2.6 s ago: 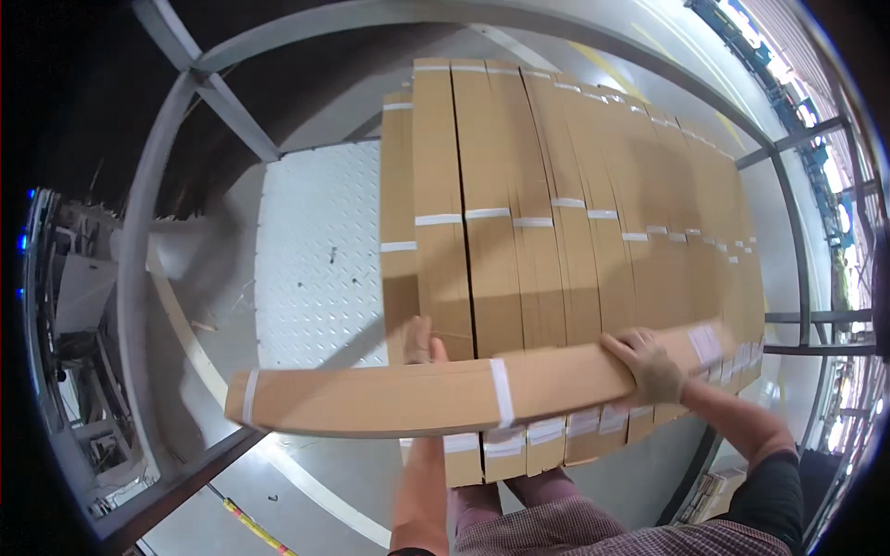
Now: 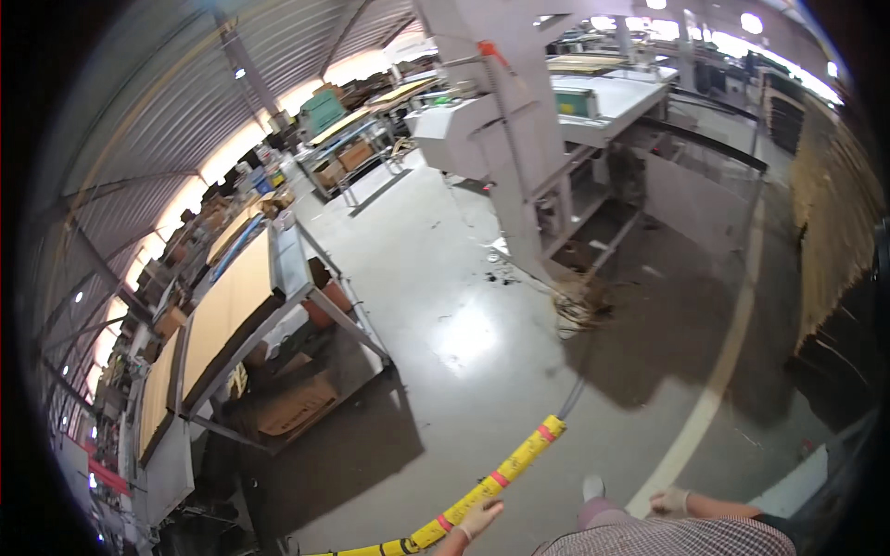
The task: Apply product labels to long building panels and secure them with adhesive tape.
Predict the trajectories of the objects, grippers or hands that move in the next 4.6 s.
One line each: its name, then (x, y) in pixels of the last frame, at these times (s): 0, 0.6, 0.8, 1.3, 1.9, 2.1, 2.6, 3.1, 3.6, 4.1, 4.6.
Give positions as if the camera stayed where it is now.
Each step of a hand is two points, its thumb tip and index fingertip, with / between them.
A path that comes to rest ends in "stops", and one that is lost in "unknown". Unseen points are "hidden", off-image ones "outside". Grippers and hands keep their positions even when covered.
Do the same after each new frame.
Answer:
long steel square tube: hidden hidden hidden hidden hidden hidden (303, 146) (303, 146) (304, 144) (304, 138) (332, 116)
left hand: (499, 507)/(498, 501) (388, 379)/(392, 385) (373, 221)/(377, 220) (336, 210)/(341, 214) (315, 184)/(317, 183) (300, 194)/(301, 198) (298, 169)/(300, 170) (306, 154)/(306, 154) (305, 151)/(303, 151) (310, 141)/(308, 141) (339, 124)/(337, 125)
right hand: (650, 508)/(648, 506) (403, 287)/(403, 289) (430, 291)/(438, 292) (358, 230)/(360, 233) (387, 205)/(389, 207) (330, 192)/(333, 194) (307, 165)/(307, 167) (303, 154)/(304, 155) (309, 145)/(309, 146) (303, 143)/(306, 147) (331, 118)/(333, 120)

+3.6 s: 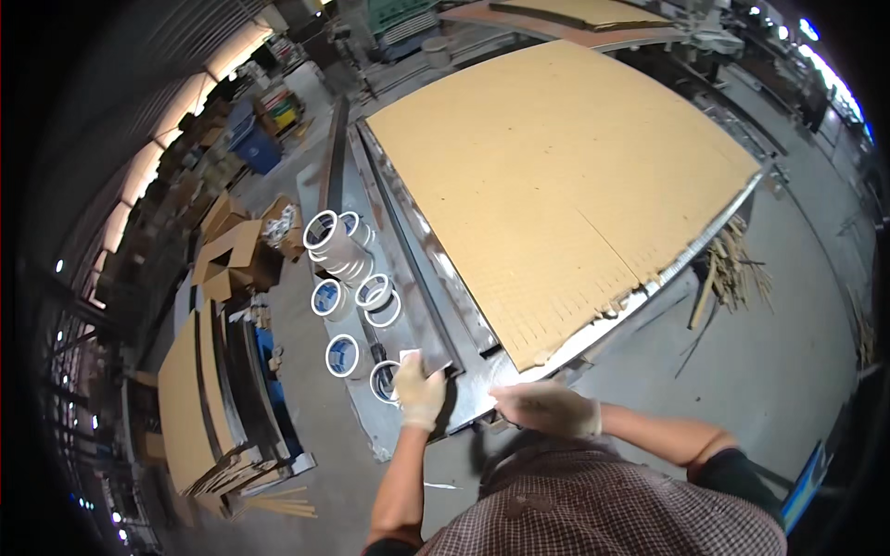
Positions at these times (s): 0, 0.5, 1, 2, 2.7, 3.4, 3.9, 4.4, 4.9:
long steel square tube: (400, 254) (424, 258) (663, 108) (665, 99) (667, 89) stops
long steel square tube: (426, 243) (426, 243) (426, 243) (426, 243) (402, 227) (411, 242) (403, 244) stops
narrow bunch of tan panels: hidden hidden hidden hidden hidden hidden hidden (436, 243) (468, 303)
left hand: (430, 369)/(420, 367) (541, 447)/(523, 451) (730, 267)/(722, 265) (663, 235)/(656, 238) (448, 285)/(415, 288) (446, 269)/(417, 271) (484, 355)/(487, 350) (498, 319)/(501, 332) (507, 389)/(511, 385)
right hand: (510, 423)/(492, 388) (402, 265)/(416, 262) (643, 115)/(632, 119) (664, 103)/(661, 103) (575, 230)/(560, 204) (563, 231)/(554, 209) (551, 334)/(556, 318) (533, 307)/(535, 296) (555, 373)/(550, 356)

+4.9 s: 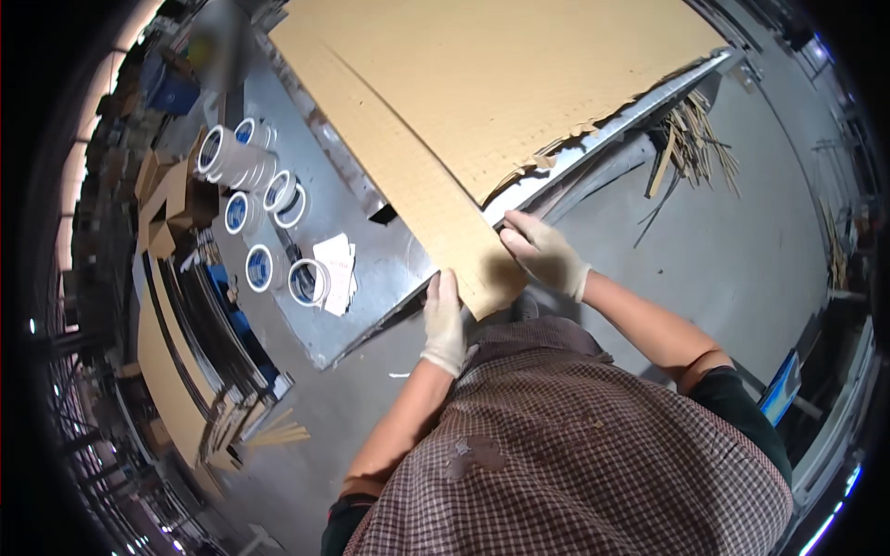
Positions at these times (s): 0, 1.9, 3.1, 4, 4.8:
wide dark steel bar: (234, 100) (234, 100) (271, 44) (438, 25) (441, 18)
left hand: (454, 269)/(461, 264) (177, 233)/(184, 230) outside outside outside
right hand: (509, 246)/(501, 227) (356, 45)/(364, 52) (250, 26)/(257, 37) outside (275, 112)/(266, 130)

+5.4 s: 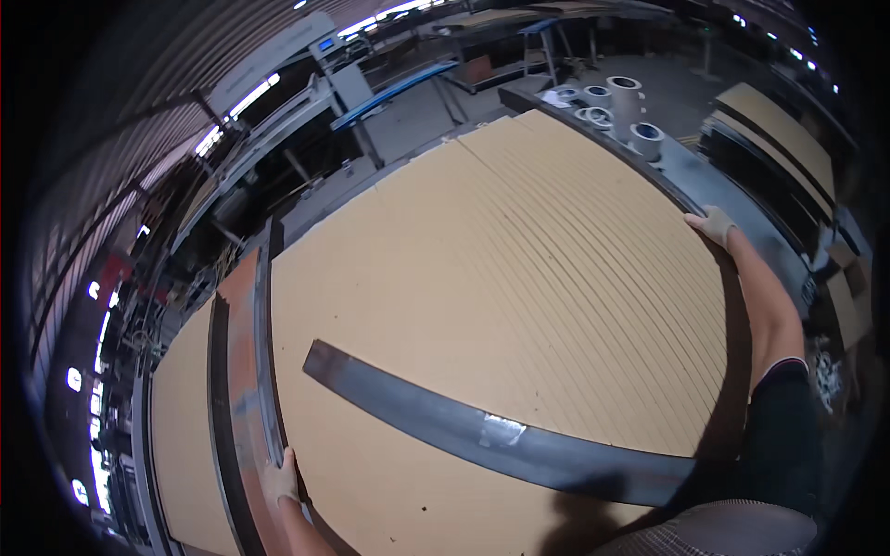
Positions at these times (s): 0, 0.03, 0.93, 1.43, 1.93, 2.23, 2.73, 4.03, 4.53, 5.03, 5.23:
long steel square tube: (264, 347) (270, 344) (260, 390) stops
long steel square tube: (629, 157) (642, 162) (715, 228) stops
wide dark steel bar: (508, 445) (508, 445) (610, 493) (630, 502) outside outside (620, 503) (602, 474) (575, 484) (613, 453) (609, 446)
large batch of tan panels: (494, 313) (504, 314) (598, 432) (598, 432) (598, 432) (598, 432) (598, 432) (558, 367) (522, 374) (547, 328) (526, 320)
left hand: (287, 444)/(279, 452) (288, 446)/(280, 454) outside outside/(699, 544) outside outside outside (310, 546)/(307, 539) (296, 541)/(300, 532) (315, 504)/(315, 497) (287, 511)/(288, 504)
right hand: (691, 221)/(700, 220) (696, 227)/(705, 226) (816, 484)/(810, 501) unknown

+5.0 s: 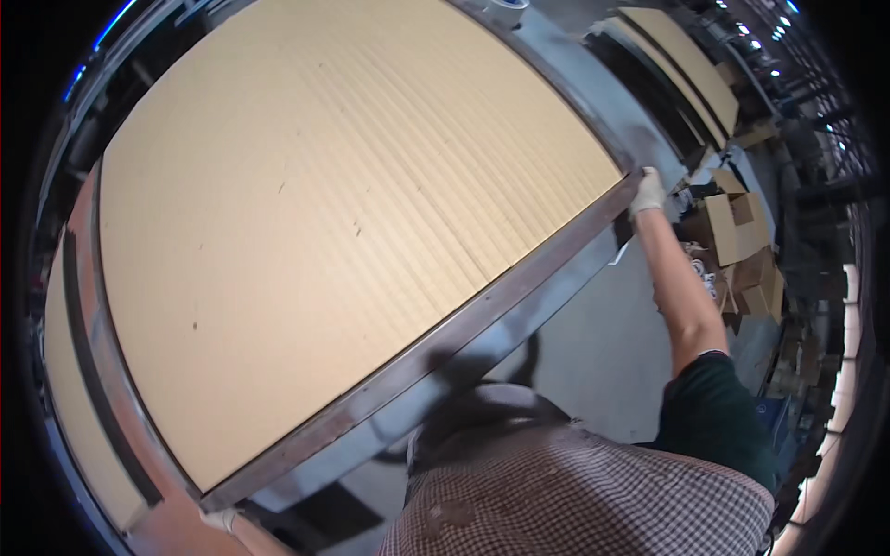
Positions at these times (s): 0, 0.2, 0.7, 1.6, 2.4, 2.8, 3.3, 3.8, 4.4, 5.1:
wide dark steel bar: (445, 341) (441, 331) (415, 326) (591, 229) (519, 79) (537, 33) stops
large batch of tan panels: (334, 208) (307, 204) (300, 217) (228, 80) stops
left hand: (194, 494)/(191, 484) (181, 517)/(177, 507) (174, 519)/(171, 509) (538, 365)/(521, 349) (559, 120)/(548, 84) (548, 19)/(547, 6) outside/(356, 1) outside outside outside
right hand: (647, 158)/(635, 156) (619, 153)/(607, 157) (603, 145)/(596, 151) (613, 180)/(613, 168) (673, 209)/(671, 212) (599, 74)/(596, 78) outside outside outside outside

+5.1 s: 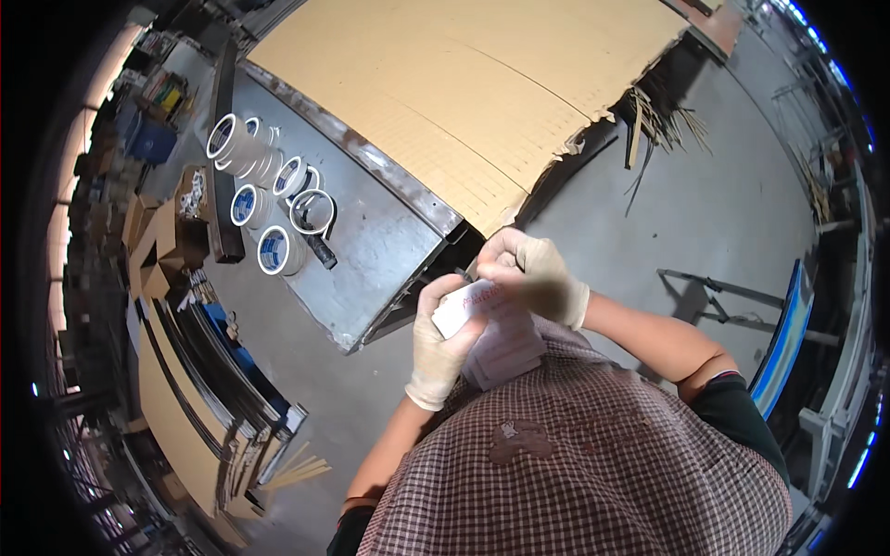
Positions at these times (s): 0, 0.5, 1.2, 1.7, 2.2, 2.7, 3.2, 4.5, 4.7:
long steel square tube: (355, 146) (355, 146) (355, 146) (355, 146) (355, 146) (355, 146) (355, 146) (309, 103) (335, 108)
large batch of tan panels: (466, 76) (466, 76) (466, 76) (466, 76) (466, 76) (466, 76) (466, 76) (506, 49) (507, 66)
stack of white product labels: (487, 331) (489, 281) (536, 259) (544, 250) (538, 241) (545, 236) (551, 222) (406, 310) (406, 272)
white label with red print: hidden (463, 248) (438, 162) stops
left hand: (480, 312)/(463, 286) (484, 271)/(470, 254) (501, 250)/(494, 254) (529, 235)/(518, 228) (520, 223)/(509, 215) (534, 211)/(524, 216) (529, 191)/(523, 190) (390, 279)/(392, 273) (382, 243)/(397, 253)
right hand: (485, 271)/(484, 266) (469, 220)/(461, 210) (491, 197)/(461, 187) (479, 180)/(459, 167) (518, 205)/(488, 185) (470, 82)/(456, 86) (532, 173)/(507, 162) outside outside

